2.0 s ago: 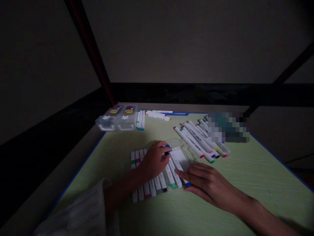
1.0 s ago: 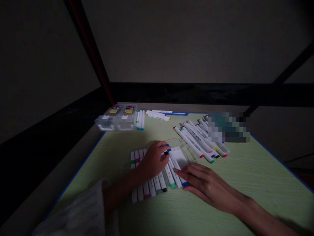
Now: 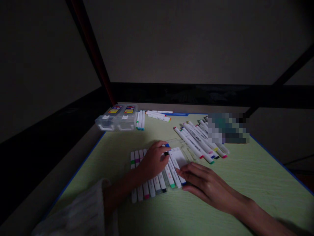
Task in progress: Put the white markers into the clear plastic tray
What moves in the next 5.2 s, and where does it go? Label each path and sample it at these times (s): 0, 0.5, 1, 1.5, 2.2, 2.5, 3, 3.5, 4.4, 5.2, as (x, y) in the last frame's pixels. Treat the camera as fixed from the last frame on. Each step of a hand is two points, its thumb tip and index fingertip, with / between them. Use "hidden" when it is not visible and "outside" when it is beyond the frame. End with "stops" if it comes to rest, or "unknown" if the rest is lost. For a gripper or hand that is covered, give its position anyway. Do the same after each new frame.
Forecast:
left hand: (166, 156)/(173, 150) (167, 156)/(174, 151) (168, 156)/(174, 153) (168, 156)/(173, 152) (169, 156)/(173, 152) (167, 155)/(173, 152) (166, 156)/(173, 149) (165, 155)/(169, 145) (166, 155)/(171, 147) (152, 140)/(155, 134)
right hand: (183, 188)/(175, 174) (183, 187)/(175, 174) (183, 188)/(175, 175) (184, 188)/(174, 176) (185, 186)/(173, 180) (184, 187)/(174, 180) (184, 187)/(174, 180) (184, 187)/(174, 180) (184, 189)/(173, 179) (189, 185)/(178, 179)

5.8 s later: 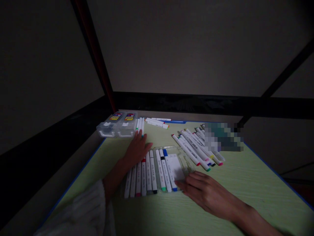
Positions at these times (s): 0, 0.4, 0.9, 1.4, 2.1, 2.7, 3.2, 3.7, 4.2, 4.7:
white marker with turquoise caps: (143, 127) (143, 127) (143, 127) (144, 130) (144, 132) (143, 132) (145, 131) (148, 132) (155, 130) (165, 132)
left hand: (151, 144)/(147, 136) (152, 144)/(148, 137) (151, 146)/(147, 140) (151, 146)/(149, 143) (150, 145)/(148, 144) (146, 143)/(146, 142) (145, 141)/(148, 141) (150, 142)/(152, 143) (155, 146)/(156, 145) (159, 153)/(161, 151)
right hand: (186, 190)/(176, 185) (185, 190)/(176, 183) (185, 189)/(175, 183) (184, 189)/(175, 183) (183, 189)/(174, 182) (184, 190)/(174, 182) (183, 189)/(173, 182) (184, 190)/(173, 182) (182, 194)/(174, 182) (182, 196)/(174, 183)

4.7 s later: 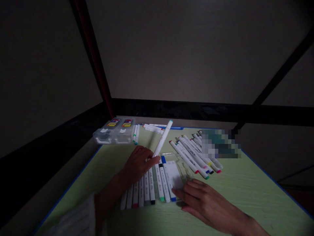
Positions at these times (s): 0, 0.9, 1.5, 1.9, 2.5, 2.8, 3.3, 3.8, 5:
white marker with turquoise caps: (162, 140) (182, 160) (192, 174) (194, 171) (194, 164) (192, 167) (181, 174) (179, 173) (174, 187)
left hand: (156, 161)/(159, 160) (168, 182)/(171, 182) (176, 198)/(175, 197) (174, 192)/(178, 189) (166, 170)/(171, 163) (163, 166)/(166, 163) (157, 162)/(163, 160) (157, 160)/(162, 155) (156, 162)/(165, 149)
right hand: (181, 209)/(173, 194) (193, 183)/(194, 159) (198, 177)/(207, 154) (201, 175)/(206, 152) (201, 178)/(205, 158) (201, 181)/(201, 167) (194, 183)/(187, 180) (192, 185)/(189, 181) outside/(174, 206)

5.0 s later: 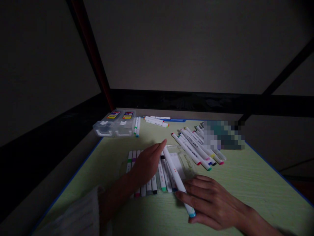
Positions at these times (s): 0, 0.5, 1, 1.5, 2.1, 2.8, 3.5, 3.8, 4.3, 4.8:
white marker with turquoise caps: (177, 178) (177, 172) (177, 170) (176, 169) (175, 167) (174, 165) (174, 165) (173, 164) (173, 163) (175, 156)
left hand: (158, 154)/(167, 141) (161, 157)/(169, 145) (164, 162)/(175, 152) (167, 163)/(176, 154) (167, 164)/(176, 155) (165, 163)/(174, 156) (166, 164)/(174, 156) (166, 164)/(174, 156) (166, 164)/(175, 156) (166, 164)/(174, 153)
right hand: (193, 227)/(176, 196) (186, 209)/(175, 188) (184, 205)/(174, 184) (184, 201)/(173, 181) (184, 197)/(173, 180) (184, 194)/(173, 180) (183, 193)/(174, 180) (181, 193)/(173, 179) (178, 193)/(171, 179) (185, 182)/(177, 173)

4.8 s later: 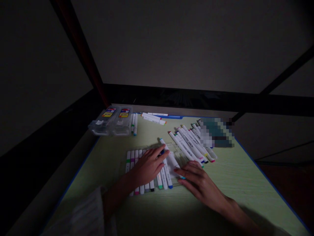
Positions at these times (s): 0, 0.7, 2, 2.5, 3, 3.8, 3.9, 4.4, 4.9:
white marker with turquoise caps: (171, 157) (185, 149) (200, 144) (199, 144) (197, 144) (195, 144) stops
left hand: (163, 164)/(170, 154) (163, 164)/(170, 155) (163, 165)/(168, 157) (163, 165)/(168, 158) (163, 165)/(168, 158) (163, 165)/(167, 159) (163, 165)/(167, 159) (164, 166)/(167, 159) (163, 163)/(167, 155)
right hand: (180, 182)/(173, 173) (197, 174)/(190, 167) (213, 161)/(207, 155) (214, 163)/(206, 156) (213, 163)/(206, 158) (211, 164)/(204, 158) (211, 164)/(204, 159) (208, 165)/(201, 160) (206, 166)/(200, 161)

